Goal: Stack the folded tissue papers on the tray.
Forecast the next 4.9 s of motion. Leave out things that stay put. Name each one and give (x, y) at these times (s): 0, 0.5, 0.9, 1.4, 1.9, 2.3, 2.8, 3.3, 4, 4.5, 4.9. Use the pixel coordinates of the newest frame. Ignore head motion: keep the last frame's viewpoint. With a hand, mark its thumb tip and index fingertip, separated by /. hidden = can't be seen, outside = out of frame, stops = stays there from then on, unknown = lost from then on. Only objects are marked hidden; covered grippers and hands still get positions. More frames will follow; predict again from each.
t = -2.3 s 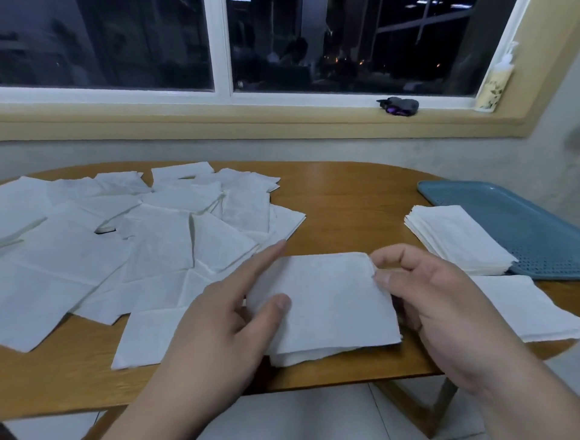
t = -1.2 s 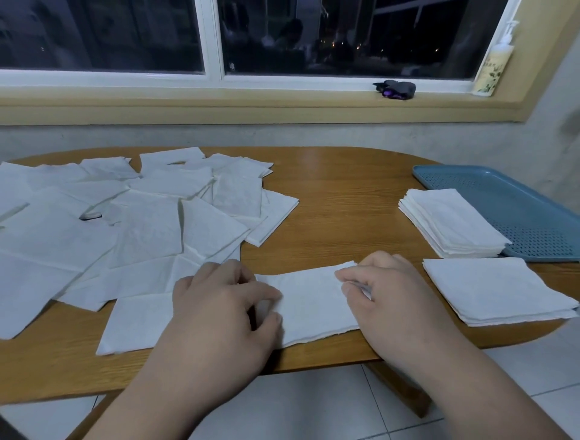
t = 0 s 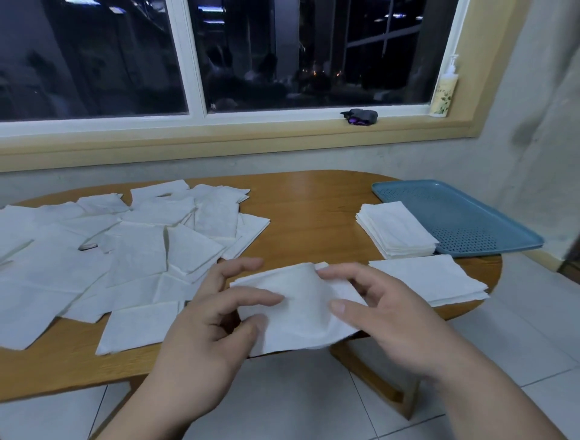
small stack of folded white tissues: (297, 308) (432, 340) (438, 277) (420, 278) stops
folded white tissue: (139, 327) (139, 327) (139, 327) (139, 327) (139, 327) (139, 327) (139, 327) (141, 325) (143, 312) (194, 296) (252, 313)
left hand: (263, 319)/(284, 307) (386, 354)/(392, 324) (397, 273)/(414, 258) (398, 276)/(403, 267) (370, 287)/(373, 277) (202, 338)/(206, 334) (83, 344)/(109, 329) (89, 348)/(108, 328) (117, 326)/(124, 316) (148, 308)/(161, 312) (219, 300)/(222, 262)
right hand: (332, 306)/(316, 276) (448, 334)/(446, 302) (471, 276)/(457, 255) (463, 276)/(447, 260) (411, 285)/(398, 274) (221, 316)/(215, 312) (152, 331)/(145, 319) (154, 328)/(150, 341) (137, 331)/(141, 313) (222, 275)/(210, 277) (289, 290)/(273, 284)

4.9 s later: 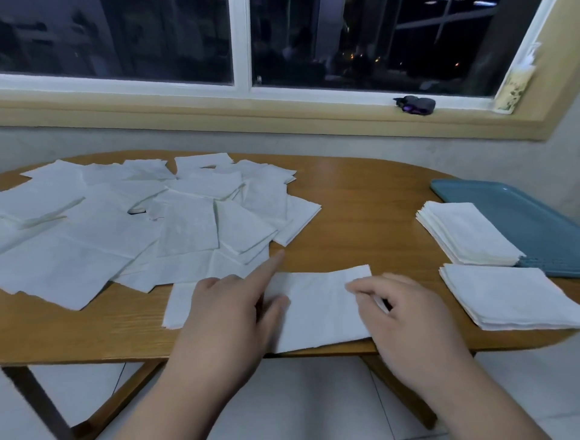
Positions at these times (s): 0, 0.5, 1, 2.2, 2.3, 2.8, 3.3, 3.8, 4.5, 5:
folded white tissue: (319, 308) (322, 316) (362, 343) (362, 343) (362, 343) (362, 343) (362, 343) hidden hidden hidden
folded white tissue: (243, 227) (243, 227) (243, 227) (340, 307) (340, 313) (326, 312) (322, 311) (317, 319) stops
left hand: (285, 289)/(292, 247) (288, 310)/(288, 312) (236, 277)/(242, 268) (286, 302)/(297, 250) (284, 300)/(308, 283) (282, 307)/(282, 319) (280, 300)/(295, 287) (283, 308)/(289, 296) (285, 323)/(294, 309) (269, 328)/(281, 307)
right hand: (360, 288)/(340, 278) (363, 298)/(349, 291) (266, 230)/(268, 233) (373, 270)/(372, 267) (370, 268)/(369, 260) (356, 277)/(357, 289) (359, 279)/(360, 296) (355, 289)/(362, 313) (311, 254)/(305, 264) (208, 237)/(235, 235)

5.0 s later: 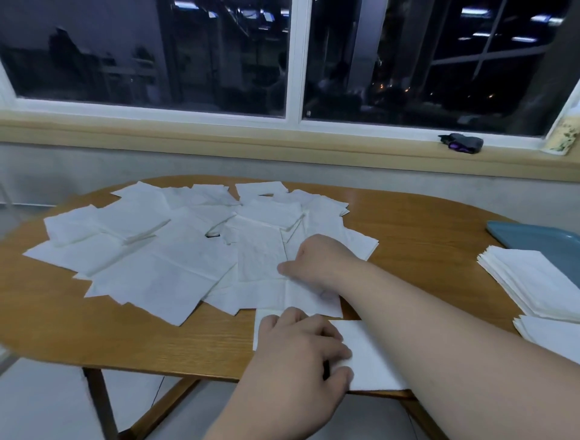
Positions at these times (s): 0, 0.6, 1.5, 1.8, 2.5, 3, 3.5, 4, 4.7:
folded white tissue: (259, 252) (261, 253) (438, 377) (444, 392) (392, 348) (387, 339) (375, 354) (385, 355) (398, 370)
left hand: (360, 365)/(364, 344) (356, 361)/(360, 344) (415, 352)/(397, 274) (417, 386)/(424, 318) (357, 326)/(375, 321) (358, 328)/(366, 324) (349, 347)/(353, 344) (364, 363)/(363, 362) (360, 358)/(362, 344)
right hand: (282, 266)/(309, 266) (284, 271)/(300, 263) (467, 360)/(459, 346) (485, 355)/(479, 342) (428, 336)/(415, 313) (429, 326)/(418, 326) (417, 347)/(399, 340) (427, 345)/(412, 331) (332, 248)/(328, 237)

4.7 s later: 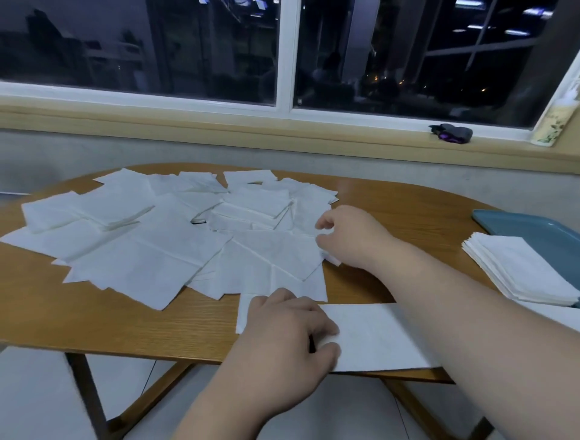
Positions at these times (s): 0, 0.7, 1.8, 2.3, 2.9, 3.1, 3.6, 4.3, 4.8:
folded white tissue: (310, 216) (306, 217) (362, 290) (372, 314) (381, 320) (373, 329) (374, 335) (363, 340) (363, 340)
left hand: (342, 339)/(345, 326) (337, 326)/(342, 321) (351, 304)/(308, 223) (341, 302)/(347, 258) (340, 323)/(361, 317) (337, 331)/(356, 326) (348, 343)/(349, 318) (344, 343)/(354, 321) (333, 339)/(345, 309)
right hand: (318, 233)/(315, 223) (308, 229)/(313, 232) (397, 260)/(394, 273) (410, 296)/(418, 247) (424, 301)/(412, 294) (416, 311)/(399, 307) (410, 318)/(399, 302) (373, 281)/(363, 280) (279, 212)/(278, 207)

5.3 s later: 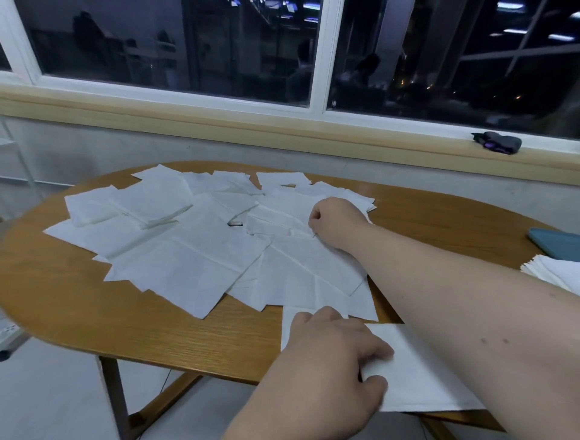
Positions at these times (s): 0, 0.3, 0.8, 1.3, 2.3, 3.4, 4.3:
folded white tissue: (286, 204) (300, 196) (389, 296) (429, 339) (416, 363) hidden hidden
small stack of folded white tissues: hidden hidden hidden hidden (433, 372) (443, 392) outside
left hand: (388, 366)/(403, 335) (390, 365)/(403, 333) (383, 320)/(357, 238) (403, 322)/(403, 257) (404, 374)/(402, 360) (414, 428)/(438, 422) outside
right hand: (321, 219)/(317, 229) (335, 202)/(332, 211) (454, 293)/(458, 299) (473, 347)/(491, 264) (458, 350)/(438, 337) outside/(497, 423) outside

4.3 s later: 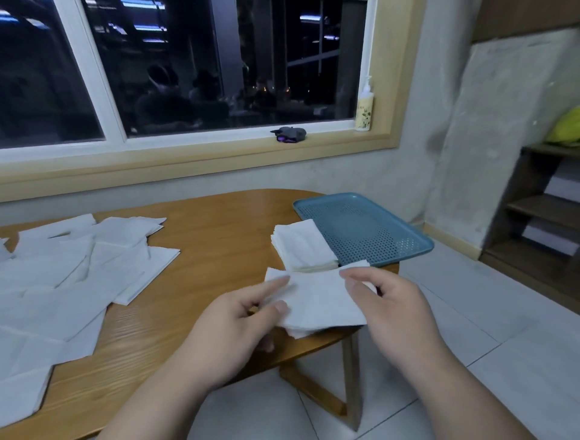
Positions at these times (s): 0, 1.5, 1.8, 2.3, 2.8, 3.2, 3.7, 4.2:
small stack of folded white tissues: (320, 297) (343, 286) stops
folded white tissue: (45, 259) (45, 259) (45, 259) (45, 259) (30, 267) (2, 316) (105, 375) (139, 374)
left hand: (283, 301)/(296, 278) (193, 358)/(198, 348) (45, 378)/(60, 365) outside outside outside (27, 371)/(22, 318) (76, 386)/(95, 375)
right hand: (349, 278)/(337, 274) (254, 326)/(247, 321) (120, 339)/(112, 339) (44, 286)/(47, 280) (46, 272)/(49, 283) (10, 312)/outside (141, 314)/(130, 301) (169, 323)/(166, 308)

